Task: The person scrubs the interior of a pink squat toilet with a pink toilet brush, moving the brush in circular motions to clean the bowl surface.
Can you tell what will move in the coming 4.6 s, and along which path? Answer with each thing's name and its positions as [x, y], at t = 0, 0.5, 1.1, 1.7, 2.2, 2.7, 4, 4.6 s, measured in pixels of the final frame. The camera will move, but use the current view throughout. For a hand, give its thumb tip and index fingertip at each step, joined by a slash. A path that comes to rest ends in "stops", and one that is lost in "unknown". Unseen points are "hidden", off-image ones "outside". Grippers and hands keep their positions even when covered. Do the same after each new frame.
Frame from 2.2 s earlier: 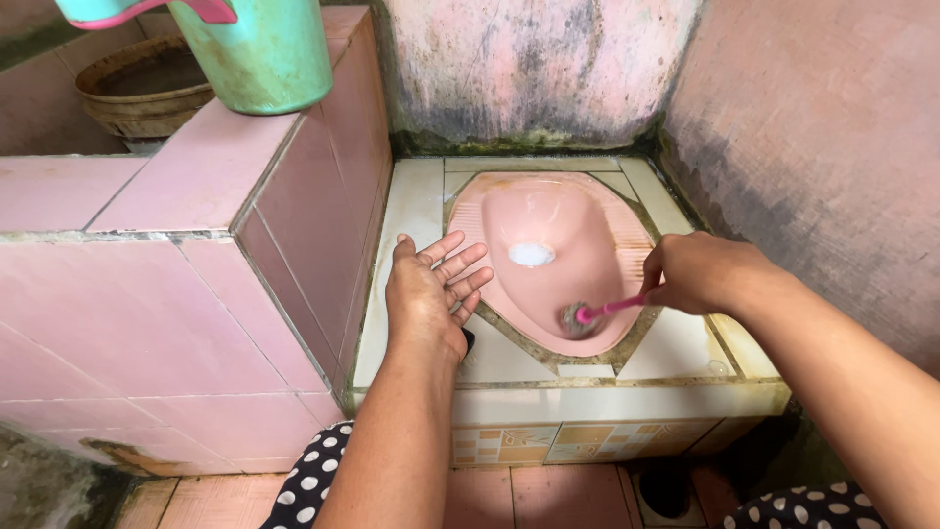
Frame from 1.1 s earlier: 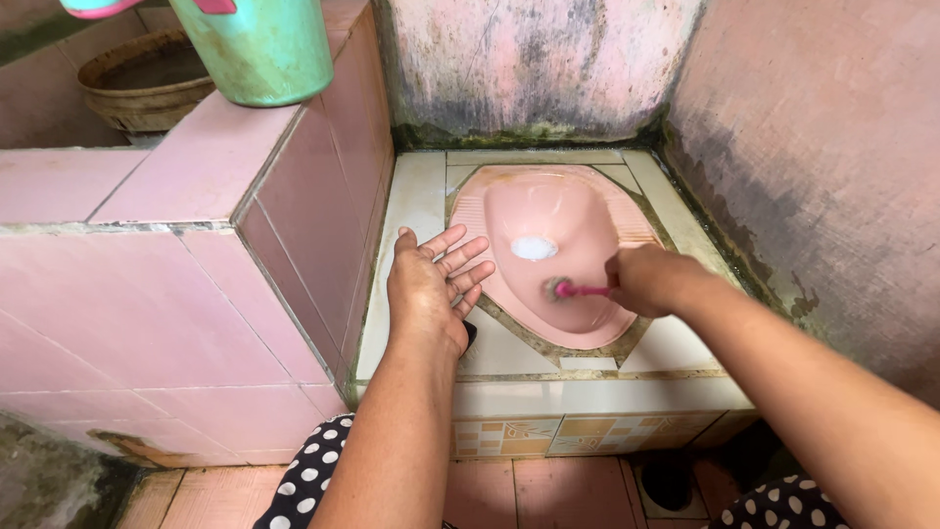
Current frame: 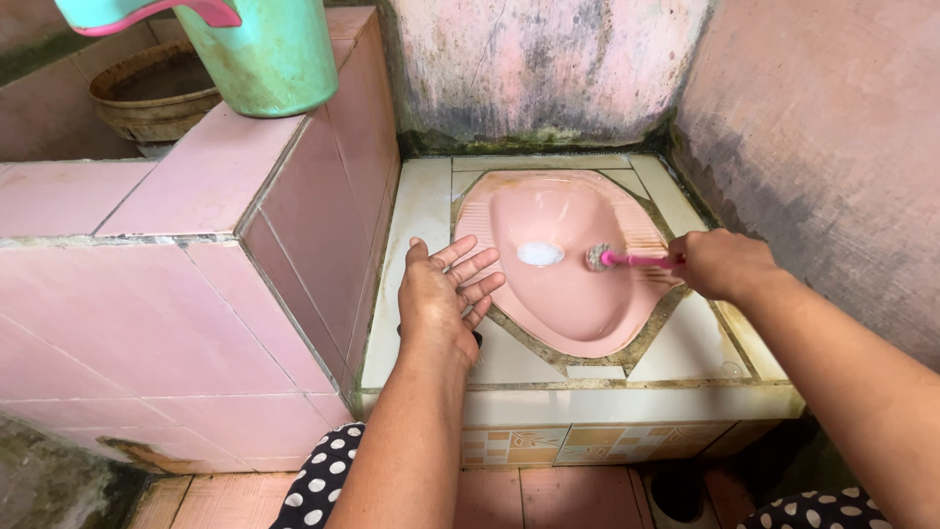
pink toilet brush: [637, 262] [643, 283] [645, 267] [639, 273] [631, 284] [642, 272] [638, 271] [642, 260]

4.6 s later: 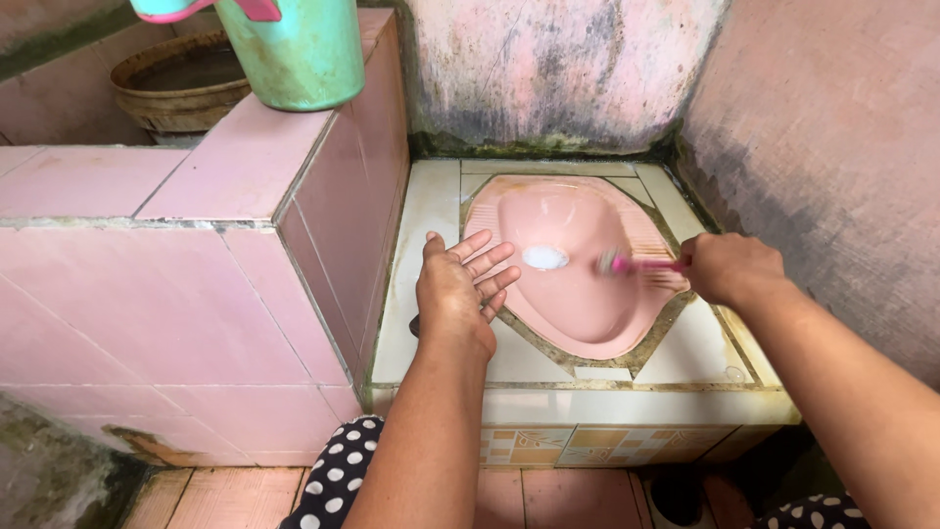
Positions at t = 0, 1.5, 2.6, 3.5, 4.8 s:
pink toilet brush: [651, 264] [633, 270] [605, 263] [565, 259] [572, 248]
left hand: [433, 239]/[494, 235] [445, 242]/[502, 242] [467, 235]/[521, 239] [478, 236]/[527, 241] [445, 225]/[496, 219]
right hand: [687, 267]/[681, 264] [658, 286]/[656, 283] [624, 275]/[613, 264] [605, 273]/[595, 272] [614, 258]/[594, 259]

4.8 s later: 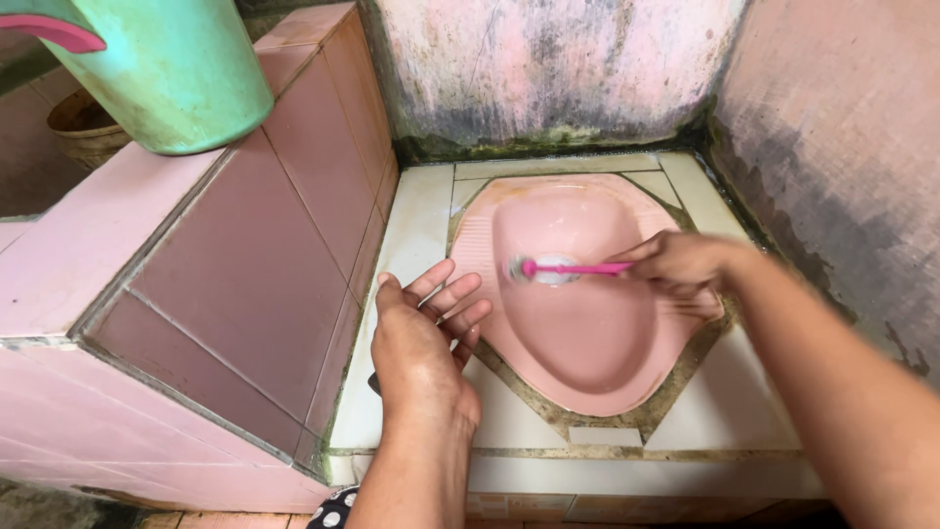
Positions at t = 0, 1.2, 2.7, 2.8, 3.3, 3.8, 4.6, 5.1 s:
pink toilet brush: [580, 269] [554, 267] [588, 235] [614, 226] [590, 255] [620, 217] [595, 239] [642, 199]
left hand: [385, 283]/[455, 267] [401, 280]/[473, 273] [409, 285]/[480, 281] [409, 285]/[480, 281] [411, 289]/[482, 285] [414, 287]/[484, 286] [423, 291]/[494, 290] [416, 295]/[489, 292]
right hand: [630, 282]/[607, 281] [564, 291]/[559, 281] [611, 259]/[599, 247] [642, 245]/[639, 245] [614, 271]/[609, 260] [640, 237]/[642, 228] [621, 258]/[618, 249] [670, 207]/[671, 202]

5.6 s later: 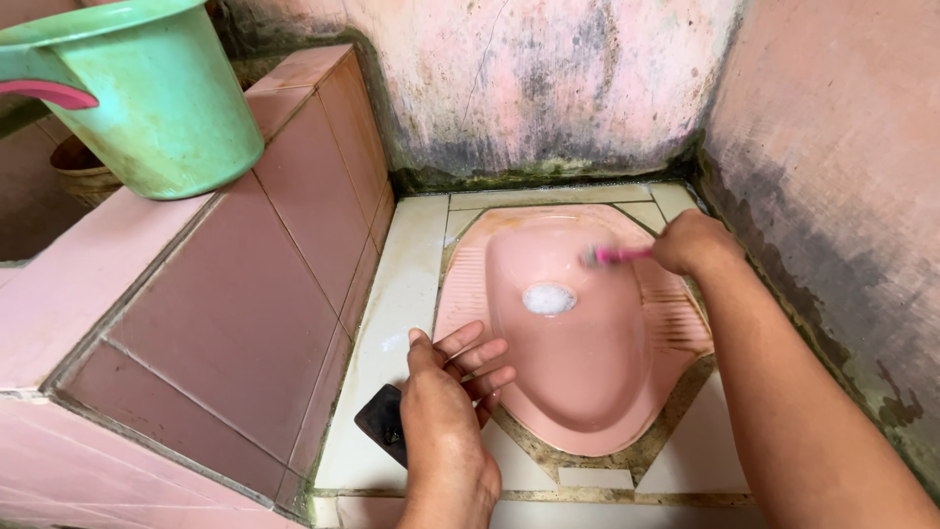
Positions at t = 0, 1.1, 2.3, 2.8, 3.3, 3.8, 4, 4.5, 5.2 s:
pink toilet brush: [630, 254] [619, 290] [622, 284] [631, 255] [649, 270] [627, 252] [590, 277] [606, 268] [533, 274]
left hand: [416, 333]/[488, 329] [391, 319]/[461, 311] [398, 322]/[471, 316] [398, 324]/[468, 317] [397, 323]/[471, 316] [399, 327]/[469, 320] [399, 326]/[468, 321] [409, 328]/[477, 324] [401, 333]/[473, 328]
right hand: [654, 250]/[660, 246] [655, 299]/[653, 289] [659, 273]/[657, 271] [661, 262]/[660, 259] [686, 252]/[681, 250] [655, 256]/[654, 254] [617, 290]/[610, 281] [631, 275]/[625, 267] [533, 299]/[540, 295]

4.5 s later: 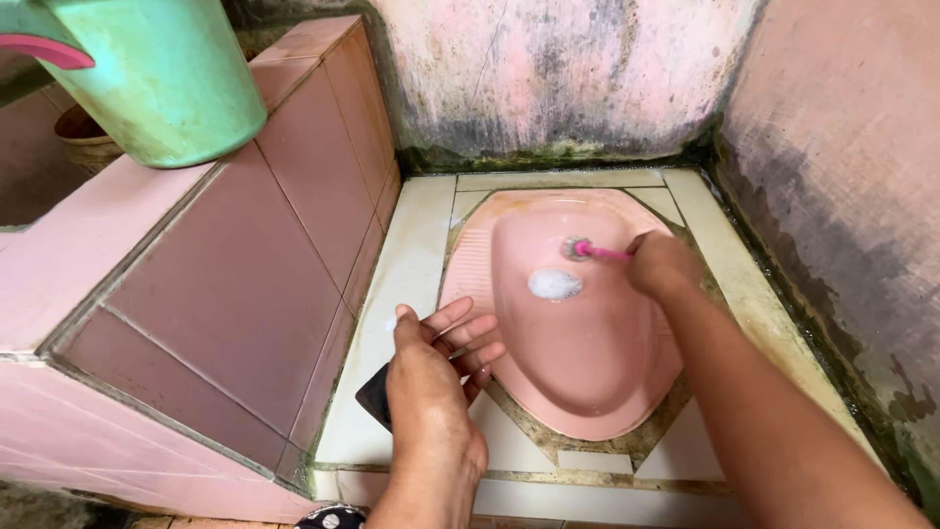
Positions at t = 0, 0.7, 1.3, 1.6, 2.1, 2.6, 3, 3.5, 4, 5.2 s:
pink toilet brush: [608, 254] [534, 259] [572, 242] [540, 247] [547, 236] [605, 219] [517, 239] [607, 229] [624, 217] [536, 269]
left hand: [404, 308]/[474, 306] [395, 314]/[470, 310] [398, 311]/[474, 309] [403, 314]/[477, 312] [407, 310]/[478, 308] [404, 309]/[474, 310] [421, 312]/[491, 310] [414, 312]/[484, 310] [415, 312]/[485, 309] [371, 309]/[444, 303]
right hand: [634, 262]/[627, 254] [533, 284]/[540, 280] [566, 290]/[574, 268] [560, 301]/[561, 273] [587, 286]/[576, 256] [618, 268]/[620, 238] [549, 286]/[543, 254] [615, 276]/[613, 243] [631, 251]/[633, 248] [539, 295]/[542, 302]

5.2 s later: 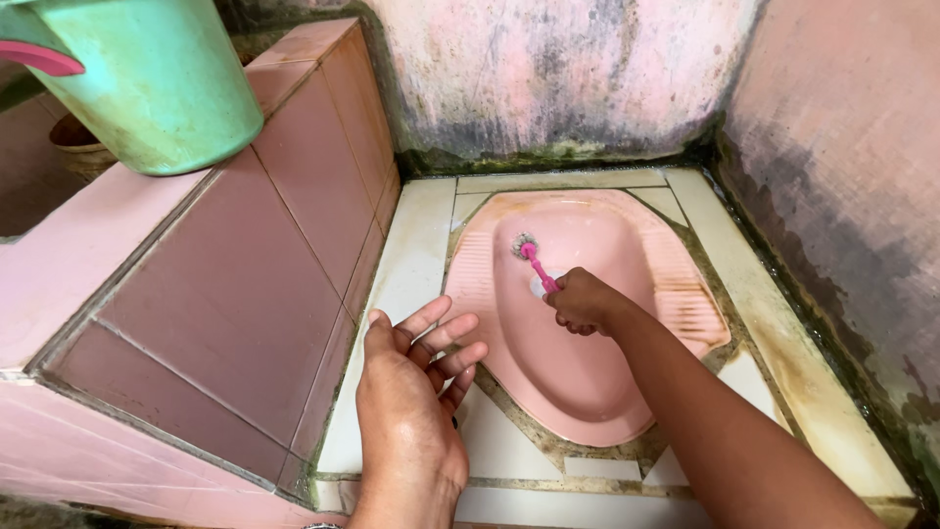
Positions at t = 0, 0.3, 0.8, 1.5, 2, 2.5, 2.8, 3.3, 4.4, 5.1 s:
pink toilet brush: [542, 273] [576, 296] [561, 285] [577, 284] [566, 284] [606, 308] [551, 269] [580, 279] [595, 300] [598, 308]
left hand: [376, 314]/[451, 307] [372, 315]/[447, 305] [375, 310]/[452, 302] [347, 304]/[423, 294] [356, 304]/[435, 298] [350, 307]/[428, 298] [350, 305]/[428, 296] [360, 306]/[437, 300] [374, 308]/[449, 300] [371, 313]/[446, 303]
right hand: [544, 299]/[548, 307] [624, 297]/[609, 300] [583, 310]/[570, 306] [606, 287]/[602, 279] [588, 291]/[593, 284] [635, 297]/[642, 304] [557, 290]/[572, 300] [603, 286]/[603, 286] [624, 300]/[625, 308] [627, 288]/[631, 289]

